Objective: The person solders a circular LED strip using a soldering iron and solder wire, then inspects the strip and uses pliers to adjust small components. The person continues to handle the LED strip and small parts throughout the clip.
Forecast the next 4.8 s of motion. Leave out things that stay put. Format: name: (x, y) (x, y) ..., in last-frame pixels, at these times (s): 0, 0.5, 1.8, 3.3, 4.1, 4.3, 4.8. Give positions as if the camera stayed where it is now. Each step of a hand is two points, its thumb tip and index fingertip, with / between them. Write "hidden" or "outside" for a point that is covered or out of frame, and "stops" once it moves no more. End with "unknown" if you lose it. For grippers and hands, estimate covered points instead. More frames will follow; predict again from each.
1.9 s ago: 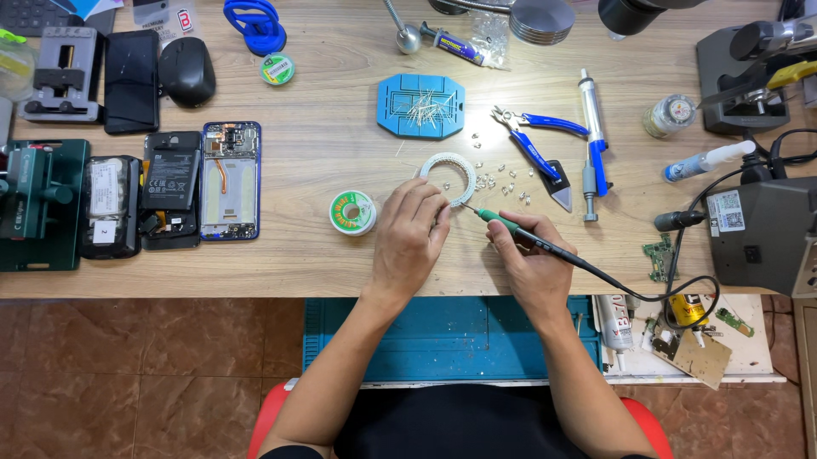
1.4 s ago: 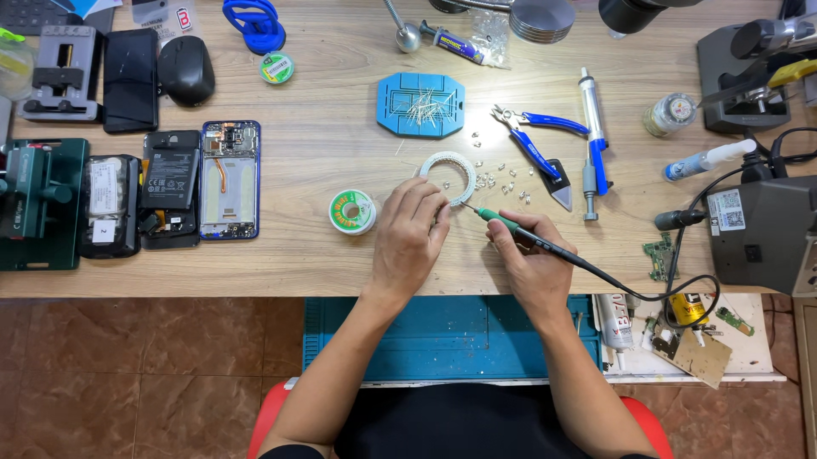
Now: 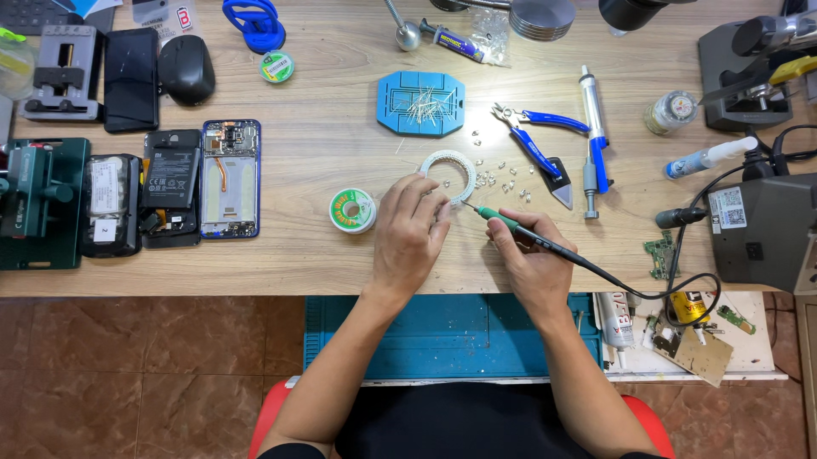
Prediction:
green and black soldering iron: (521, 231) (521, 231) (524, 227) (523, 229) (534, 208) (530, 206) (528, 210)
left hand: (448, 203)/(444, 200) (429, 198)/(439, 185) (443, 202)/(447, 196) (434, 197)/(440, 180) (445, 193)/(446, 188) (446, 197)/(445, 191) (448, 200)/(448, 194)
right hand: (488, 220)/(501, 209) (490, 220)/(502, 210) (491, 219)/(502, 208) (489, 219)/(499, 208) (502, 203)/(510, 193) (501, 203)/(506, 193) (497, 207)/(503, 195)

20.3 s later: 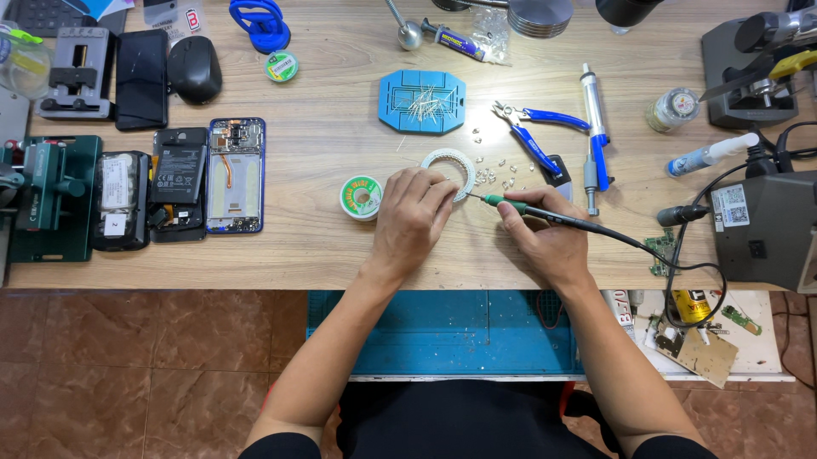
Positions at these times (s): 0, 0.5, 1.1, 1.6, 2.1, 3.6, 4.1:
green and black soldering iron: (529, 209) (528, 210) (528, 210) (536, 208) (537, 208) (559, 202) (575, 208)
white circular LED strip: (448, 175) (448, 175) (448, 175) (448, 175) (448, 175) (466, 175) (462, 186)
left hand: (455, 190)/(454, 186) (447, 188)/(449, 184) (439, 185)/(445, 178) (443, 186)/(445, 182) (429, 184)/(439, 172) (455, 198)/(458, 182) (423, 190)/(439, 185)
right hand: (494, 206)/(503, 196) (494, 206)/(503, 195) (495, 206)/(503, 196) (511, 199)/(520, 189) (508, 200)/(518, 190) (542, 190)/(556, 180) (562, 195)/(575, 186)

